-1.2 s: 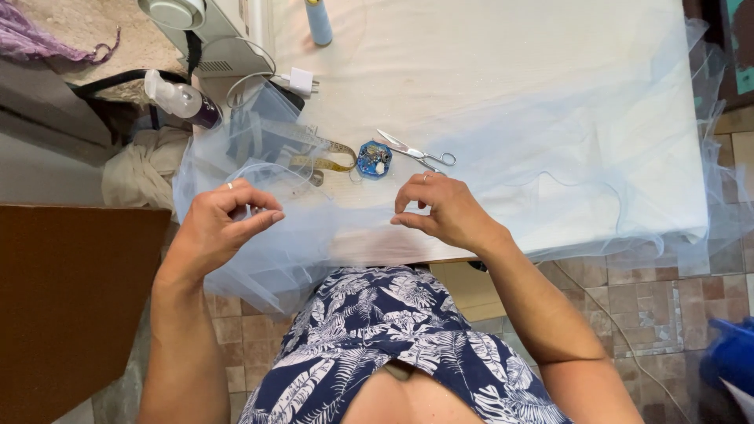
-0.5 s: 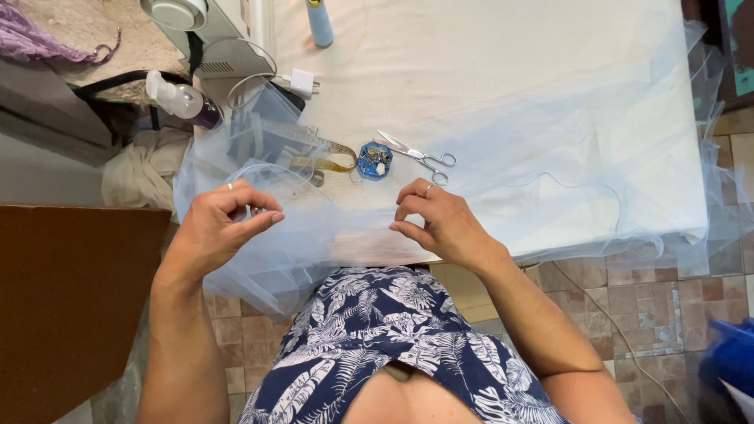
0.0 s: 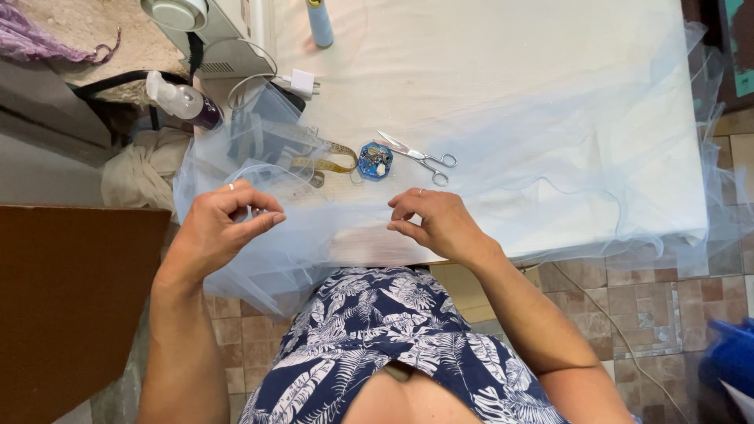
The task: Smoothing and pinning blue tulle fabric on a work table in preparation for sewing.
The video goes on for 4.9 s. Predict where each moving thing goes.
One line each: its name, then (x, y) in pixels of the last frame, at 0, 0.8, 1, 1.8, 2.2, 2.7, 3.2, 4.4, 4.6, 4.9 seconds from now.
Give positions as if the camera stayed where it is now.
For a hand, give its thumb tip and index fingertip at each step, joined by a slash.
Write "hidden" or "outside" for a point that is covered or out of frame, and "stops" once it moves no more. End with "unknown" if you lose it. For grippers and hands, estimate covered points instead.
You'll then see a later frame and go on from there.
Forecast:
left hand: (277, 220)/(282, 212) (276, 220)/(281, 213) (275, 221)/(281, 214) (273, 222)/(278, 214) (275, 220)/(279, 211) (260, 241)/(260, 237) (344, 240)/(346, 167) (373, 238)/(369, 241) (372, 239)/(368, 244) (369, 240)/(363, 245)
right hand: (393, 225)/(398, 224) (407, 214)/(412, 211) (407, 214)/(408, 202) (402, 204)/(403, 199) (409, 203)/(411, 196) (395, 221)/(395, 219) (385, 223)/(382, 221) (375, 154)/(378, 149) (372, 156)/(377, 150) (369, 150)/(368, 148)

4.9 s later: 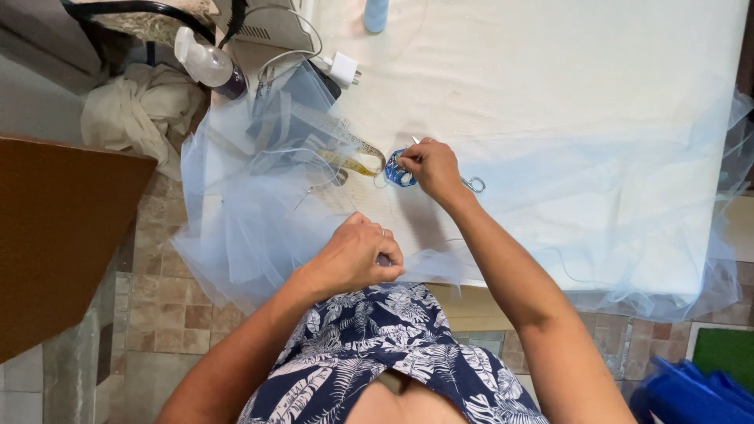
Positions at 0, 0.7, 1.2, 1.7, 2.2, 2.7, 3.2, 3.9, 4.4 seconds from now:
small sewing pin: (397, 160) (437, 174) (431, 163) (497, 144) (431, 246) (411, 256) (408, 256) (409, 247) (404, 256)
left hand: (399, 269)/(392, 274) (392, 265)/(389, 267) (392, 262)/(393, 264) (393, 263)/(389, 265) (397, 265)/(396, 265) (401, 267)/(401, 267) (400, 263)/(399, 263) (405, 261)/(405, 258) (409, 281)/(404, 277)
right hand: (403, 160)/(402, 157) (440, 152)/(437, 153) (432, 151)/(431, 150) (495, 132)/(504, 140) (436, 245)/(436, 237) (418, 254)/(415, 249) (411, 255)/(411, 250) (412, 238)/(411, 234) (408, 252)/(405, 249)

